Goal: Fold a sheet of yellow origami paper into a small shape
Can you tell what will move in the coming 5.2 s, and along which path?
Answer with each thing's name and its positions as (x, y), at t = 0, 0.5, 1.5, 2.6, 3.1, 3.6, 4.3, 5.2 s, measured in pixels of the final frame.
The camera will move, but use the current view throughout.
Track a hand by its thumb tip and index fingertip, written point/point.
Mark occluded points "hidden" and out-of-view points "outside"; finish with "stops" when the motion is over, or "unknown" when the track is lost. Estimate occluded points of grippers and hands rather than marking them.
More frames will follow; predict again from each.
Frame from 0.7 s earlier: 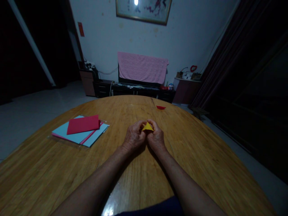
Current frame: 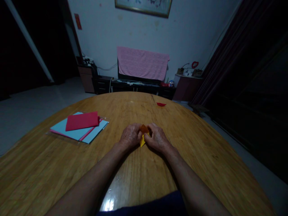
yellow origami paper: (144, 134) (143, 138) (144, 140) (144, 140) stops
left hand: (140, 132)/(144, 131) (139, 134)/(142, 133) (139, 139)/(142, 136) (138, 139)/(142, 136) (136, 140)/(138, 136) (133, 137)/(132, 139) (132, 137)/(134, 137) (140, 140)/(139, 138)
right hand: (146, 133)/(144, 131) (148, 137)/(144, 134) (150, 140)/(145, 136) (152, 140)/(147, 136) (151, 138)/(147, 136) stops

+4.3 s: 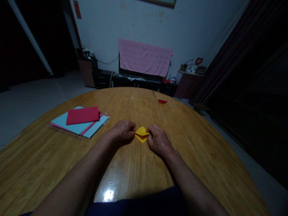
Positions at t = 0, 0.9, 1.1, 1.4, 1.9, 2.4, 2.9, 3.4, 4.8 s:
left hand: (132, 133)/(134, 133) (140, 136)/(140, 134) (141, 137)/(141, 135) (141, 137)/(141, 134) (143, 138)/(141, 135) (144, 139)/(141, 135) (144, 140)/(141, 134) (145, 140)/(143, 131) (144, 140)/(144, 127)

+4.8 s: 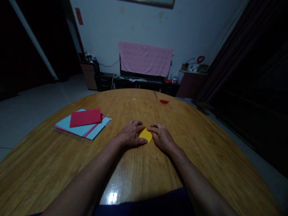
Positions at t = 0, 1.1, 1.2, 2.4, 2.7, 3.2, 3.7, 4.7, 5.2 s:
left hand: (147, 141)/(146, 128) (146, 142)/(146, 128) (147, 141)/(146, 128) (139, 130)/(144, 130) (136, 131)/(143, 131) (138, 134)/(141, 133) (139, 134)/(141, 132) (147, 135)/(141, 132) (144, 135)/(144, 128)
right hand: (152, 132)/(146, 130) (161, 127)/(156, 126) (156, 129)/(151, 128) (148, 135)/(143, 129) (148, 134)/(143, 129) (145, 137)/(143, 129) (147, 138)/(144, 130) (149, 141)/(146, 132) (149, 143)/(147, 131)

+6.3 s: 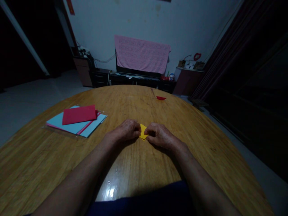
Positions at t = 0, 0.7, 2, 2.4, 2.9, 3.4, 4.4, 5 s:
yellow origami paper: (144, 132) (143, 132) (142, 132) (142, 133) (142, 134) (142, 133) (143, 126) (143, 125)
left hand: (139, 133)/(140, 133) (139, 130)/(138, 133) (137, 129)/(135, 130) (136, 129)/(135, 129) (138, 130)/(138, 129) (138, 130)/(137, 131) (138, 125)/(138, 125) (139, 123)/(142, 120)
right hand: (149, 136)/(145, 135) (148, 132)/(145, 130) (147, 127)/(147, 130) (145, 130)/(145, 129) (145, 133)/(145, 128) (144, 131)/(143, 129) (147, 122)/(146, 119) (146, 121)/(147, 119)

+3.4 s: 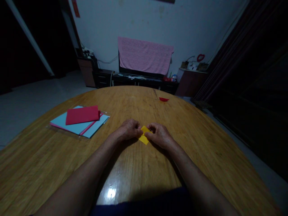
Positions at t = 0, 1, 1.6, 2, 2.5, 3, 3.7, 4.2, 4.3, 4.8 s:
yellow origami paper: (144, 135) (145, 127) (146, 126) (147, 127) (147, 127) (147, 127) (147, 126) stops
left hand: (141, 132)/(139, 133) (140, 127)/(141, 127) (142, 125)/(144, 121) (144, 126)/(144, 119) (143, 125)/(144, 117) (143, 126)/(145, 127) (145, 123)/(146, 125) stops
right hand: (147, 133)/(146, 131) (150, 123)/(149, 121) stops

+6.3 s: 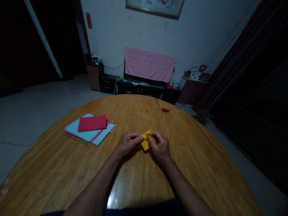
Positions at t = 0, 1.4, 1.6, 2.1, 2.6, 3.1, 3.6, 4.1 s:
yellow origami paper: (146, 140) (146, 144) (146, 145) (147, 145) (146, 145) (147, 145) (146, 147) (145, 147)
left hand: (145, 137)/(145, 141) (144, 140)/(144, 145) (144, 140)/(144, 145) (144, 140)/(144, 145) (143, 140)/(143, 146) (144, 141)/(144, 147) (147, 140)/(145, 145) (146, 139)/(145, 141)

